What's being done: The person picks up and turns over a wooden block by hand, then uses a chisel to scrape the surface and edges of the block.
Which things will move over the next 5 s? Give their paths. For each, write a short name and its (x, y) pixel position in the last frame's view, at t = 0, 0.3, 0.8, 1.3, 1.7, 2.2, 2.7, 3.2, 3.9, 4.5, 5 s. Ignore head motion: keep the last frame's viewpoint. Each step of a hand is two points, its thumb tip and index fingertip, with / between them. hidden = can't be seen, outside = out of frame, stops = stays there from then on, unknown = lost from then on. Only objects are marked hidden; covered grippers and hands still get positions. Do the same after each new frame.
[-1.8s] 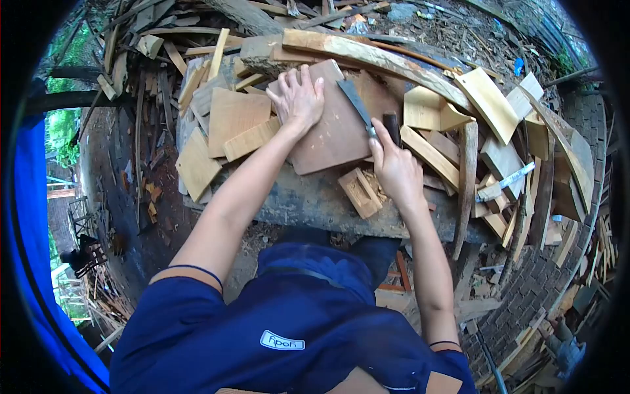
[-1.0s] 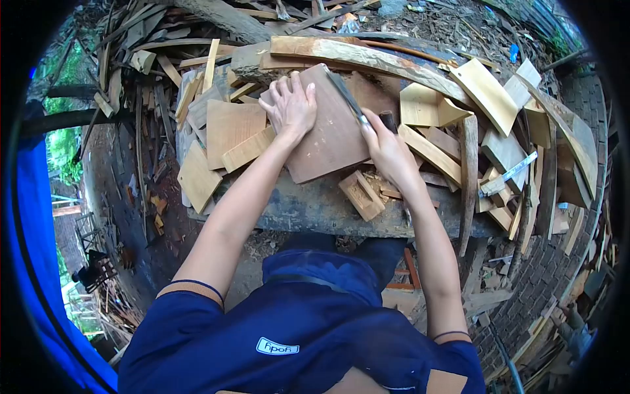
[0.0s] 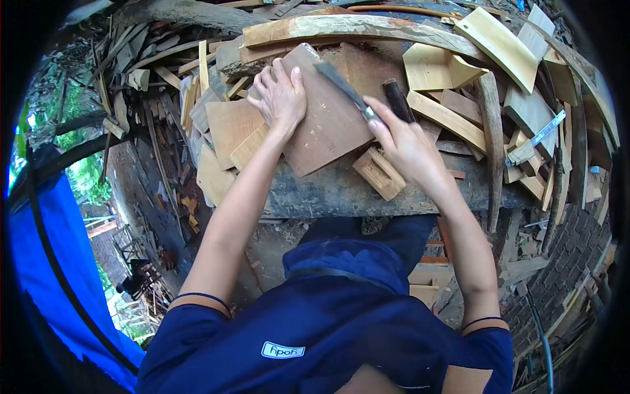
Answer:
wide flat chisel: (366, 110) (360, 102) (355, 90) (355, 96) (342, 76) (364, 104) (385, 139) (390, 147) (375, 125) (365, 110) (384, 139)
right hand: (376, 122)/(372, 104) (371, 113)/(366, 95) (367, 108)/(364, 88) (364, 110)/(362, 86) (348, 85)/(345, 62) (372, 117)/(368, 94) (395, 158)/(392, 129) (396, 162)/(393, 136) (381, 135)/(379, 106) (374, 128)/(371, 103) (388, 145)/(384, 119)

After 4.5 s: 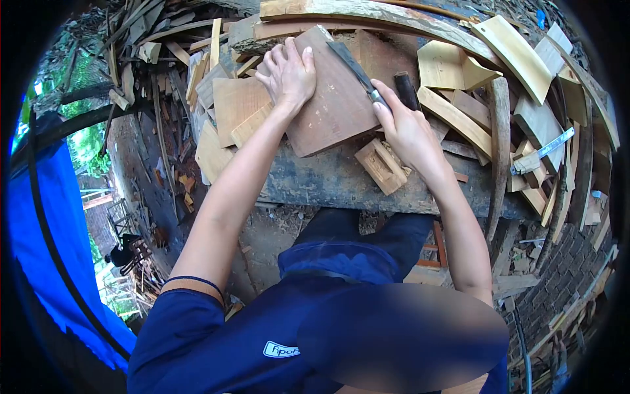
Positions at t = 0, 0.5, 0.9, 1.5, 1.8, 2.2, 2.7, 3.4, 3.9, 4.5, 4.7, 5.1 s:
wide flat chisel: (374, 95) (391, 126) (389, 118) (393, 129) (380, 104) (380, 102) (355, 62) (359, 68) (364, 73) (366, 69) (364, 73) (361, 61)
right hand: (382, 114)/(381, 89) (394, 132)/(393, 107) (394, 132)/(392, 105) (396, 137)/(395, 113) (385, 113)/(385, 87) (388, 110)/(384, 87) (364, 76)/(363, 56) (366, 82)/(364, 63) (370, 87)/(369, 67) (373, 78)/(369, 63) (372, 81)/(369, 65) (370, 74)/(365, 59)

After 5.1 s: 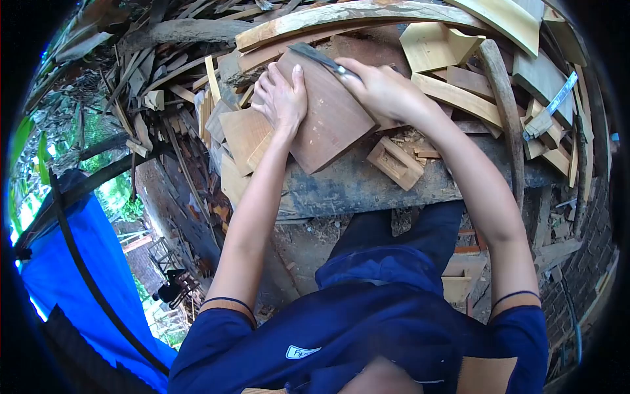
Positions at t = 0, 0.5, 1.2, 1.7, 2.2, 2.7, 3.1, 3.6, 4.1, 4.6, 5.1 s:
wide flat chisel: (339, 69) (405, 157) (390, 148) (382, 136) (352, 98) (377, 120) (389, 126) (383, 113) (383, 125) (362, 97) (367, 99)
left hand: (300, 73)/(273, 69) (309, 66)/(296, 43) (298, 93)/(279, 76) stops
right hand: (349, 80)/(343, 64) (413, 171)/(408, 142) (394, 171)/(406, 145) (382, 148)/(389, 124) (357, 111)/(364, 95) (381, 130)/(383, 112) (392, 138)/(397, 122) (386, 121)/(388, 108) (388, 134)/(390, 121) (369, 111)/(375, 100) (371, 108)/(374, 97)

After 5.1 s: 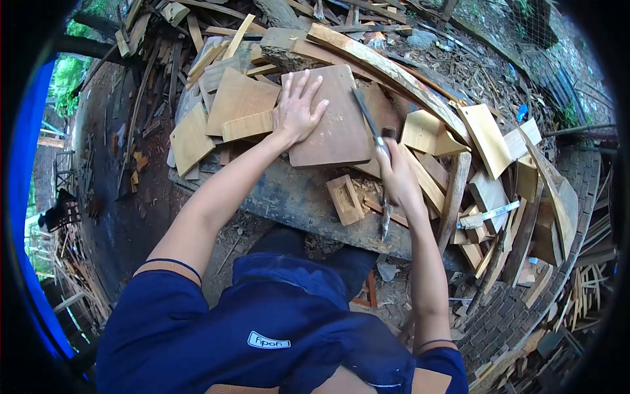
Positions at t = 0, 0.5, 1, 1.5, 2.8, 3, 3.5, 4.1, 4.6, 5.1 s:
wide flat chisel: (378, 140) (379, 171) (374, 161) (376, 163) (371, 128) (363, 100) (370, 120) (379, 181) (375, 160) (377, 143)
right hand: (380, 148)/(381, 142) (376, 181)/(386, 166) (370, 171)/(382, 160) (371, 179)/(384, 164) (370, 138)/(380, 130) (361, 107)/(373, 106) (367, 128)/(378, 127) (374, 194)/(387, 183) (372, 170)/(382, 166) (375, 154)/(382, 151)

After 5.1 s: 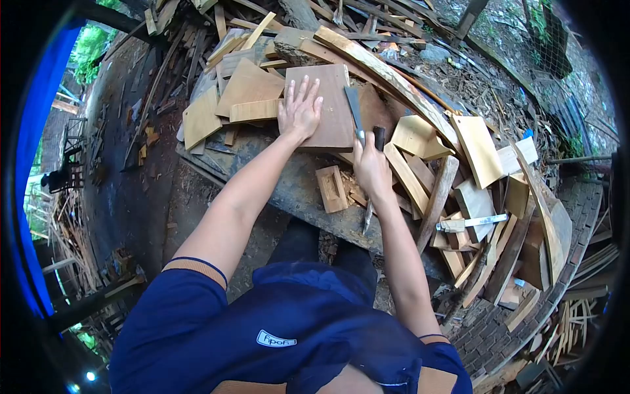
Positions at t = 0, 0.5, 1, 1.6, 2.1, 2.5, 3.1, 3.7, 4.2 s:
wide flat chisel: (360, 134) (359, 151) (360, 167) (362, 158) (359, 126) (362, 189) (359, 201) (359, 182) (360, 164)
right hand: (357, 142)/(365, 142) (356, 161)/(363, 156) (358, 171)/(364, 167) (359, 166)/(364, 163) (357, 134)/(362, 135) (359, 200)/(368, 192) (355, 210)/(364, 204) (357, 193)/(363, 190) (356, 173)/(364, 172)

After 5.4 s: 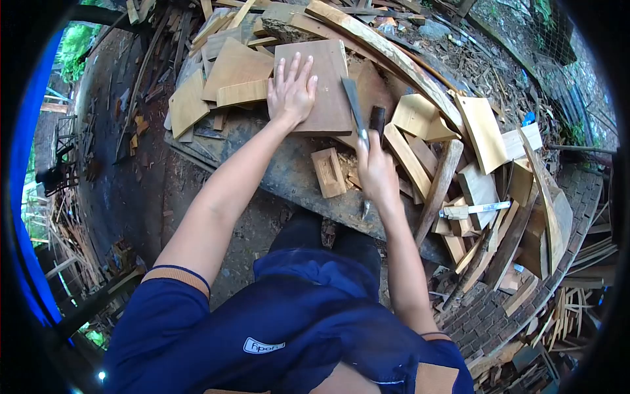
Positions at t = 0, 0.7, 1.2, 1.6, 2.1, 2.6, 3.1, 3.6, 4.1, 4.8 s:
wide flat chisel: (361, 133) (363, 137) (360, 115) (361, 109) (363, 124) (357, 79) (357, 97) (355, 81) (361, 101) (362, 188)
right hand: (361, 142)/(367, 142) (360, 143)/(366, 139) (358, 124)/(366, 125) (360, 120)/(366, 120) (361, 135)/(371, 132) (355, 87)/(367, 88) (354, 105)/(365, 106) (353, 90)/(364, 91) (357, 108)/(365, 108) (366, 193)/(358, 192)

